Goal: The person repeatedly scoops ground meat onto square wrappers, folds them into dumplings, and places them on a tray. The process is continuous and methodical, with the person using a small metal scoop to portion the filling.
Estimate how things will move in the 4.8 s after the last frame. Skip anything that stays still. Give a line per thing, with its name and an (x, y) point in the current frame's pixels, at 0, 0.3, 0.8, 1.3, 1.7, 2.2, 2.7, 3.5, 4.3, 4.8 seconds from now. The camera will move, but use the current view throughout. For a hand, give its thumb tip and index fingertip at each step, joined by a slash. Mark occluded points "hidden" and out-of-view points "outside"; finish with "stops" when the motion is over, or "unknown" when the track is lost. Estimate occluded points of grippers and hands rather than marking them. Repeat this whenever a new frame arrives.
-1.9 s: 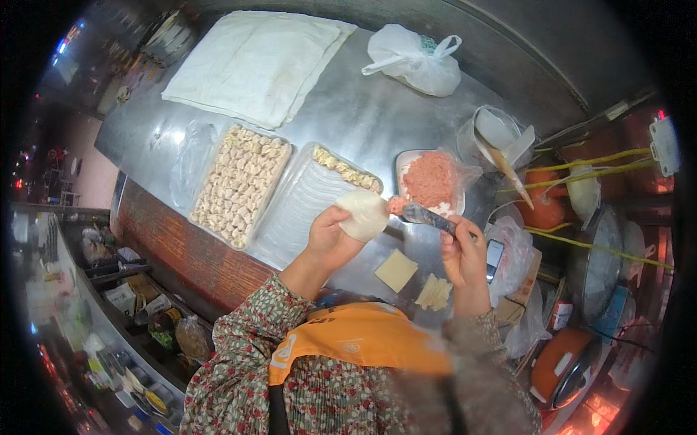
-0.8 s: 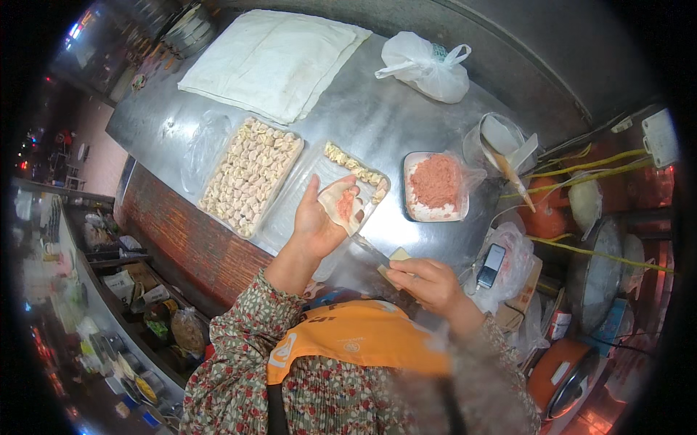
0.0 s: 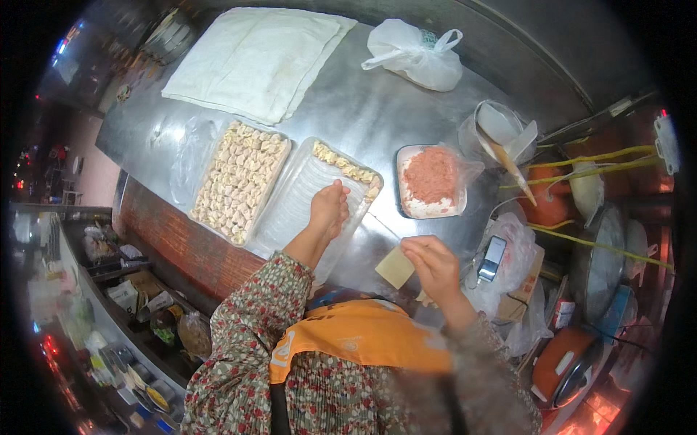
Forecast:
flat metal filling scoop: (390, 231) (416, 226) (420, 225) (441, 207) (454, 179) (483, 177) (504, 186) (503, 188) (458, 200) (456, 212)
square dumpling wrapper: (342, 196) (348, 186) (362, 190) (368, 191) stops
square dumpling wrapper: hidden hidden hidden hidden (399, 270) (399, 271) (400, 266) (380, 261) (376, 236) (374, 234)
left hand: (338, 180)/(347, 192) (350, 184)/(352, 179) (359, 197)/(358, 185) (359, 194)/(359, 187) (398, 253)/(393, 253) (398, 254)/(394, 255) (395, 269)/(393, 268) (373, 263)/(385, 245) (359, 222)/(382, 210) (360, 213)/(385, 211)
right hand: (408, 253)/(405, 243) (432, 245)/(428, 237) (432, 242)/(430, 233) (444, 216)/(444, 208) (455, 185)/(454, 177) (496, 183)/(491, 178) (487, 179)/(481, 182) (483, 182)/(493, 184) (462, 208)/(463, 200) (464, 210)/(458, 207)

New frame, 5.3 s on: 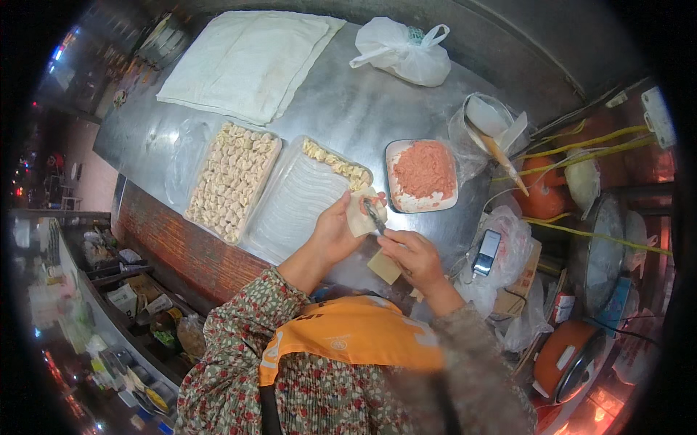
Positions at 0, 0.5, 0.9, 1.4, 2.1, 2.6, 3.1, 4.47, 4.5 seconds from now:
flat metal filling scoop: (379, 222) (378, 230) (367, 235) (390, 240) (420, 211) (355, 243) (351, 245) (448, 180) (448, 180)
square dumpling wrapper: (365, 213) (344, 209) (352, 215) (347, 201) (344, 202) (337, 209) (332, 216) (338, 181) (338, 180)
left hand: (346, 191)/(375, 192) (325, 189)/(356, 188) (338, 189)/(365, 193) (332, 174)/(362, 179) (316, 175)/(355, 176) (335, 186)/(342, 181) (329, 194)/(335, 209) (338, 187)/(338, 179) (340, 188)/(339, 180)
right hand: (385, 253)/(383, 240) (393, 258)/(389, 247) (382, 252)/(375, 243) (412, 241)/(405, 235) (422, 235)/(420, 223) (377, 273)/(370, 263) (370, 260)/(363, 252) (452, 190)/(450, 181) (451, 191)/(450, 182)

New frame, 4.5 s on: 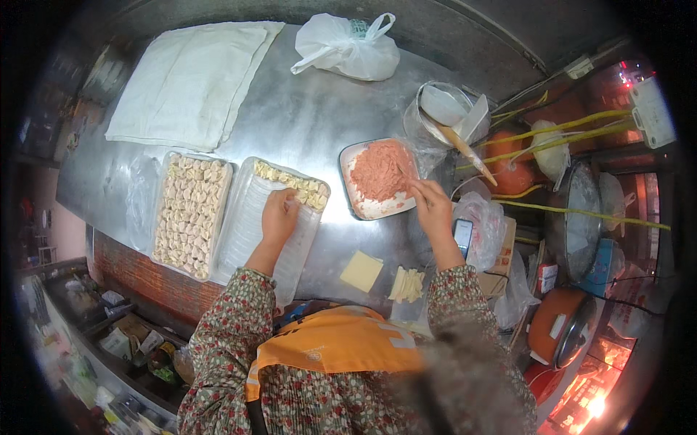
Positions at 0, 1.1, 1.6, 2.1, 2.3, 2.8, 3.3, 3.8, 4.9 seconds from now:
flat metal filling scoop: (409, 179) (409, 205) (368, 236) (313, 255) (308, 276) (307, 259) (327, 247) (354, 232) (404, 170)
square dumpling wrapper: (362, 271) (345, 271) (296, 250) (299, 244) (287, 242) (287, 238) (277, 210) (283, 197) (289, 194)
left hand: (299, 204)/(297, 195) (342, 263)/(339, 255) (282, 248)/(304, 222) (274, 220)/(306, 209) (260, 216)/(291, 202) (275, 211)/(288, 212) (269, 193)/(281, 205) (289, 199)/(289, 189) (335, 242)/(336, 235)
right hand: (414, 190)/(412, 181) (431, 210)/(422, 203) (404, 234)/(389, 227) (341, 284)/(328, 277) (343, 301)/(329, 296) (337, 288)/(325, 282) (344, 263)/(337, 254) (370, 245)/(365, 238) (409, 181)/(407, 172)

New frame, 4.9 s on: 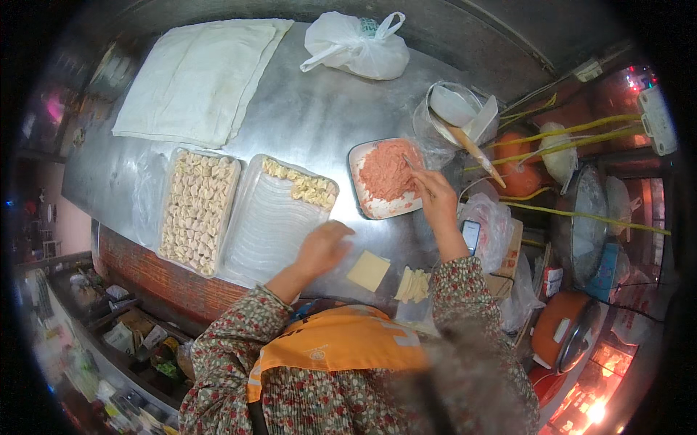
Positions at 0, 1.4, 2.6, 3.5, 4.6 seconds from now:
flat metal filling scoop: (413, 170) (409, 201) (329, 247) (314, 255) (358, 223)
square dumpling wrapper: (369, 271) (309, 258) (309, 239) (294, 227) (283, 187)
left hand: (343, 241)/(344, 234) (298, 266)/(303, 234) (280, 229)/(310, 209) (281, 213)/(289, 207) (289, 194)/(285, 184)
right hand: (418, 181)/(416, 172) (424, 200)/(419, 197) (360, 283)/(347, 274) (340, 286)/(327, 278) (374, 238)/(369, 231)

